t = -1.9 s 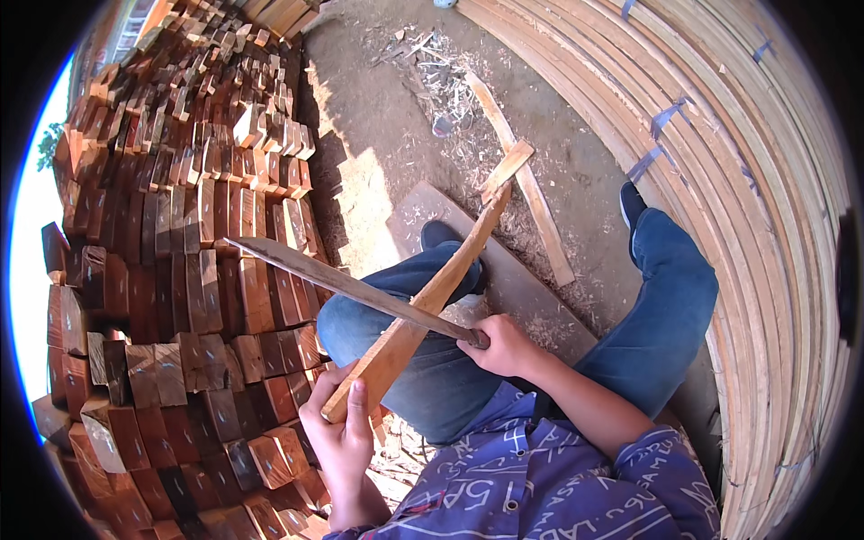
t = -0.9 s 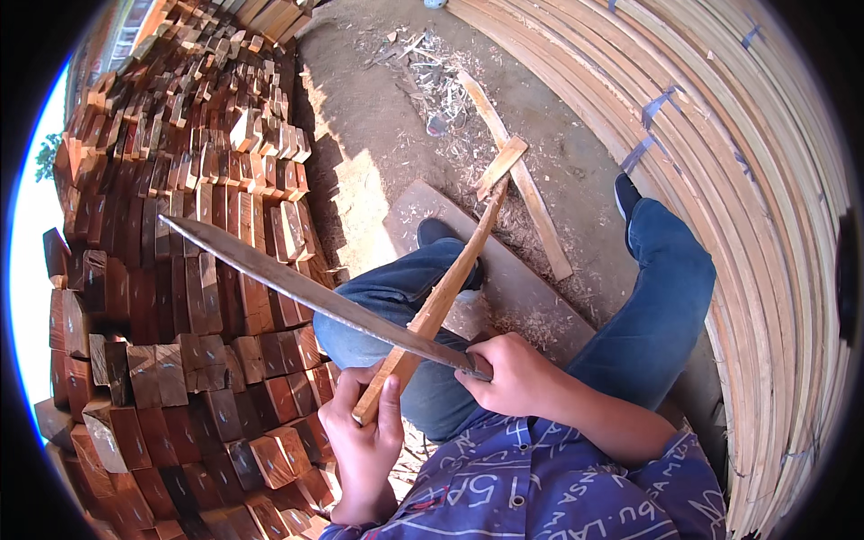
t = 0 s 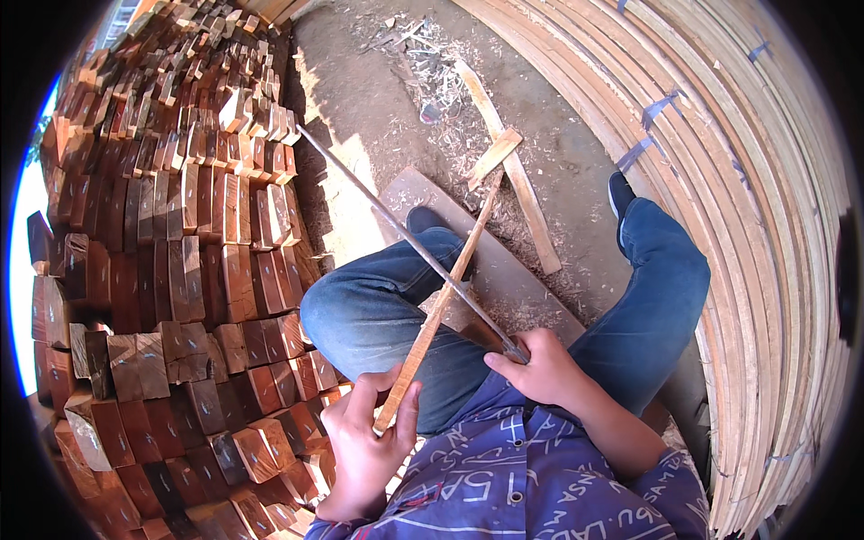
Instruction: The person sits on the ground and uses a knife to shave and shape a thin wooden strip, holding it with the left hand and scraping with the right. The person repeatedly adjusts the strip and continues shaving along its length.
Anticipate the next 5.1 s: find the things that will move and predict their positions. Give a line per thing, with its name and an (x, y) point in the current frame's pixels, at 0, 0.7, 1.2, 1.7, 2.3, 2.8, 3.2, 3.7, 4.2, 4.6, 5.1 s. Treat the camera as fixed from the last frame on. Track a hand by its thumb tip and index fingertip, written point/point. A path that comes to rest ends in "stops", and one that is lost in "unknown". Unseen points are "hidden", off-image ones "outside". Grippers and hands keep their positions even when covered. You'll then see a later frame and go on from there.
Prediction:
long steel machete: (416, 246) (384, 295) (376, 274) (359, 299) (452, 266) (383, 285) (341, 307) (348, 286) (299, 318) (462, 243) (349, 282)
tapered wooden strip: (440, 305) (423, 308) (412, 301) (419, 306) (431, 311) (431, 301) (419, 307) (418, 301) (405, 303) (413, 300) (402, 284)
left hand: (416, 386)/(395, 377) (390, 396)/(387, 380) (372, 387)/(374, 360) (392, 385)/(385, 376) (407, 393)/(384, 398) (405, 387)/(382, 390) (393, 388)/(369, 392) (391, 381)/(366, 384) (372, 375)/(346, 375) (381, 378)/(356, 379) (365, 345)/(336, 345)
right hand: (489, 359)/(512, 364) (488, 337)/(509, 329) (476, 351)/(495, 347) (486, 347)/(501, 345) (521, 326)/(532, 324) (488, 333)/(501, 329) (483, 347)/(494, 338) (476, 342)/(493, 338) (452, 345)/(461, 336) (516, 305)/(526, 303) (471, 327)/(482, 317)

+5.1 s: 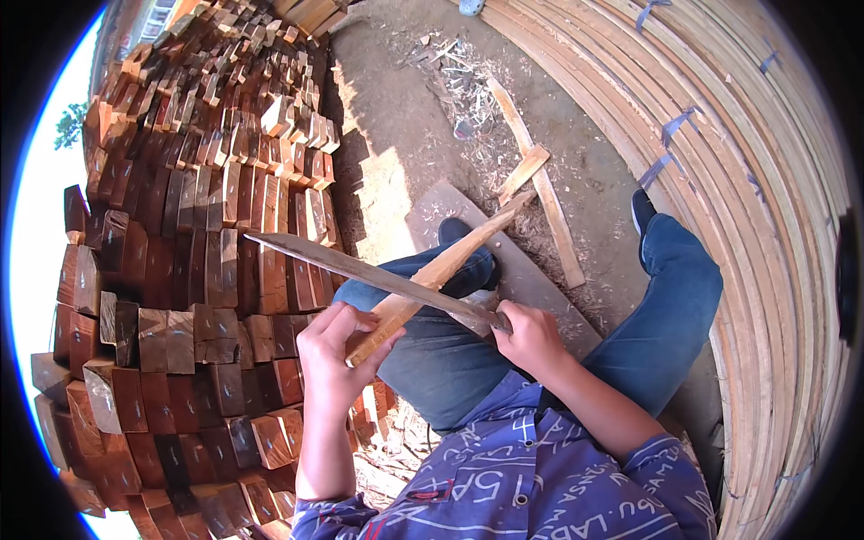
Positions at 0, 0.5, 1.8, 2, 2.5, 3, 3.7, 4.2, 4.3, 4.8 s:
long steel machete: (382, 279) (422, 254) (389, 266) (337, 268) (383, 256) (396, 247) (446, 200) (469, 234) (435, 230) (372, 268)
tapered wooden strip: (432, 278) (444, 282) (425, 279) (417, 283) (402, 307) (393, 309) (382, 301) (384, 301) (381, 297) (401, 302)
left hand: (394, 333)/(367, 329) (393, 337)/(375, 346) (379, 328)/(363, 343) (378, 325)/(362, 340) (391, 336)/(374, 344) (394, 338)/(379, 346) (387, 323)/(374, 332) (382, 323)/(373, 334) (370, 317)/(360, 323) (372, 334)/(357, 341)
right hand: (493, 328)/(504, 319) (498, 322)/(507, 318) (476, 327)/(488, 319) (454, 333)/(474, 330) (471, 331)/(490, 331) (479, 325)/(498, 324) (510, 312)/(528, 317) (523, 312)/(534, 312) (499, 321)/(512, 317) (463, 343)/(477, 341)

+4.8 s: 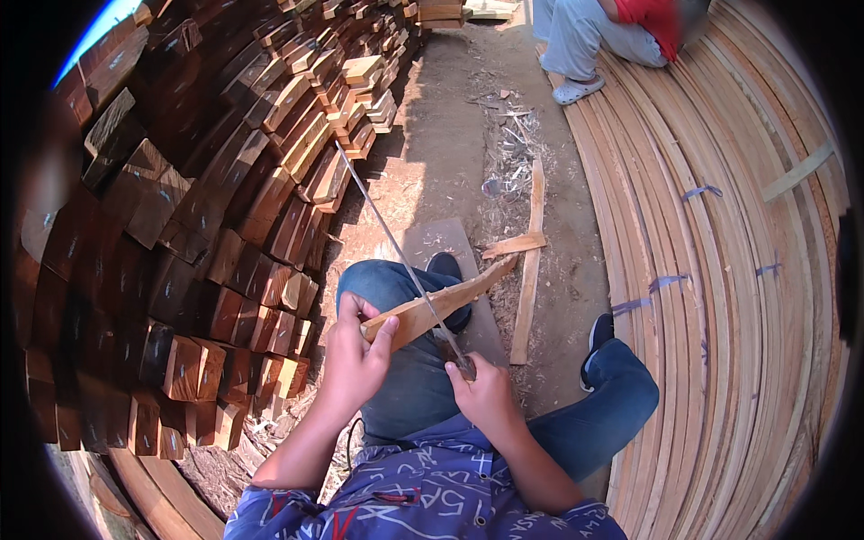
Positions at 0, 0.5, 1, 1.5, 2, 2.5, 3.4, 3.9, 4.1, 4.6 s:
long steel machete: (404, 259) (426, 274) (431, 277) (420, 279) (422, 278) (379, 271) (412, 284) (434, 289) (369, 278) (495, 256)
tapered wooden strip: (437, 305) (447, 307) (452, 308) (455, 316) (458, 318) (466, 319) (457, 319) (460, 321) (464, 316) (467, 312)
left hand: (391, 320)/(372, 318) (386, 321)/(369, 323) (390, 324)/(373, 326) (393, 334)/(377, 336) (395, 338)/(378, 341) (400, 340)/(384, 344) (383, 338)/(364, 342) (390, 340)/(372, 343) (390, 336)/(372, 338) (392, 333)/(373, 337)
right hand: (451, 366)/(461, 370) (461, 364)/(471, 368) (473, 360)/(481, 363) (471, 360)/(479, 362) (466, 362)/(474, 359) (463, 371)/(473, 369) (462, 373)/(472, 374) (475, 372)/(484, 373) (462, 375)/(472, 371) (497, 349)/(503, 358)

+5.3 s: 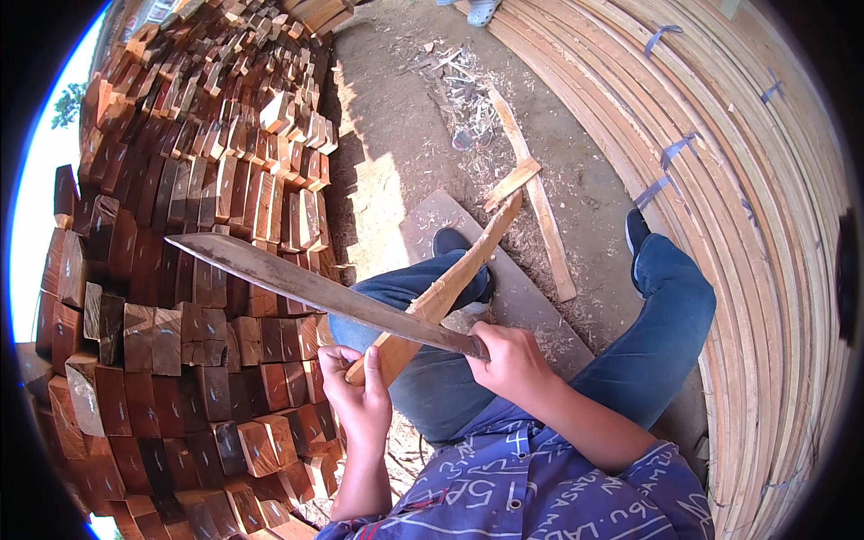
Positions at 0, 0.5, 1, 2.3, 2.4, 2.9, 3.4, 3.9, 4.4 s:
long steel machete: (335, 297) (336, 305) (354, 292) (438, 265) (435, 265) (499, 241) (435, 260) (443, 257) (494, 233)
tapered wooden strip: (439, 297) (437, 301) (441, 300) (459, 303) (454, 302) (447, 297) stops
left hand: (372, 347)/(358, 358) (371, 351)/(359, 363) (371, 353)/(359, 365) (398, 353)/(383, 357) (391, 350)/(375, 354) (377, 348)/(363, 354) (389, 348)/(373, 353) stops
right hand: (473, 347)/(484, 339) (470, 350)/(480, 343) (473, 354)/(486, 347) (509, 327)/(517, 321) (508, 333)/(517, 327) (533, 312)/(541, 316) (506, 329)/(514, 322) (509, 328)/(517, 322) (531, 307)/(540, 309)

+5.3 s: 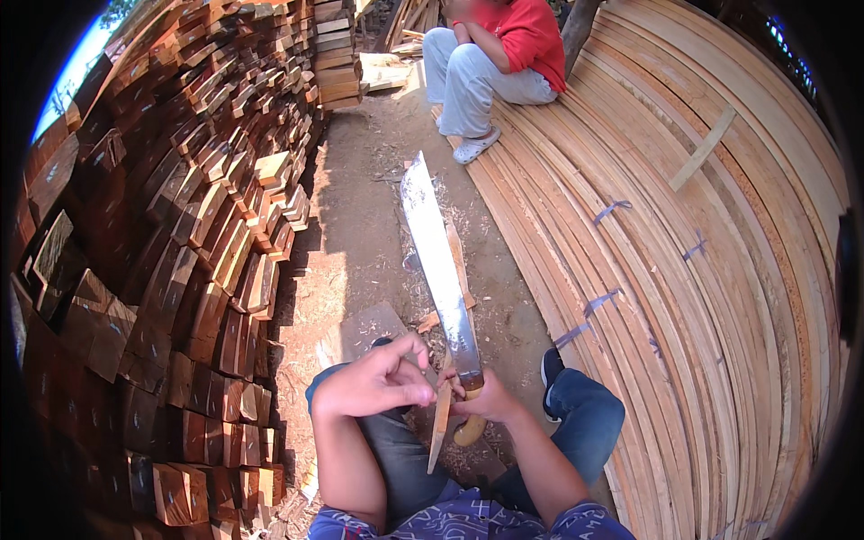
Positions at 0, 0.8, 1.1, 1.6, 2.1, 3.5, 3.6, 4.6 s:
long steel machete: (444, 283) (416, 294) (432, 362) (409, 320) (408, 363) (427, 381) (420, 378) (359, 362)
tapered wooden strip: (443, 409) (406, 390) (385, 365) (408, 373) (426, 375) (404, 380) (402, 377) (391, 371)
left hand: (431, 378)/(415, 359) (389, 421)/(368, 421) (342, 385)/(325, 389) (384, 408)/(361, 410) (384, 438)/(383, 427) (364, 419)/(351, 429) (362, 414)/(350, 424) (347, 398)/(342, 407)
right hand: (444, 412)/(440, 382) (416, 391)/(426, 370) (444, 430)/(451, 430) (437, 413)/(445, 410) (451, 430)/(459, 424) (441, 445)/(455, 439) (439, 445)/(452, 439) (424, 434)/(434, 433)

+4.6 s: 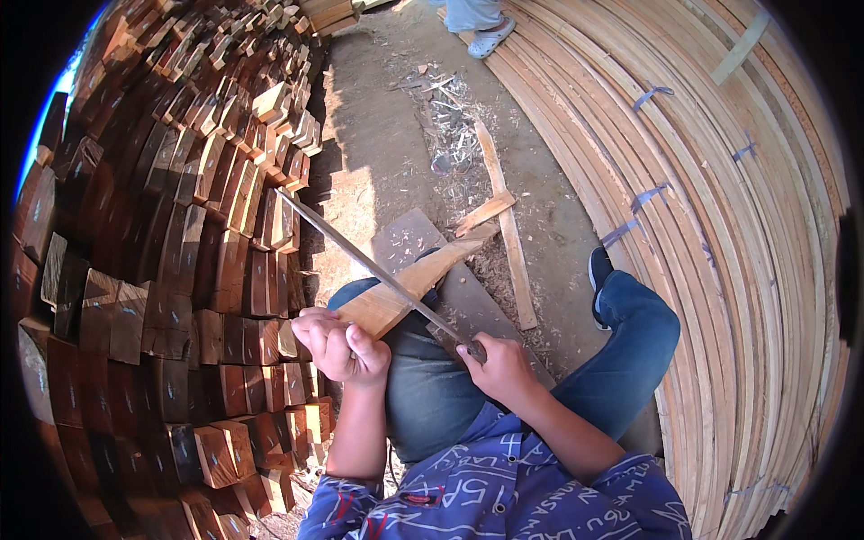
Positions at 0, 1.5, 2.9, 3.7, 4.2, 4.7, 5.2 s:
long steel machete: (385, 277) (389, 274) (394, 267) (355, 294) (357, 281) (375, 277) (403, 268)
tapered wooden strip: (409, 285) (427, 284) (429, 285) (440, 294) stops
left hand: (359, 324)/(358, 334) (352, 335)/(354, 343) (381, 356)/(375, 336) (388, 364)/(388, 350) (394, 359)/(388, 344) (397, 356)/(388, 345) (395, 351)/(387, 336)
right hand: (461, 351)/(474, 349) (462, 340)/(472, 334) (448, 343)/(453, 337) (465, 349)/(473, 344) (459, 342)/(466, 336) (458, 343)/(466, 341) (463, 330)/(471, 328)

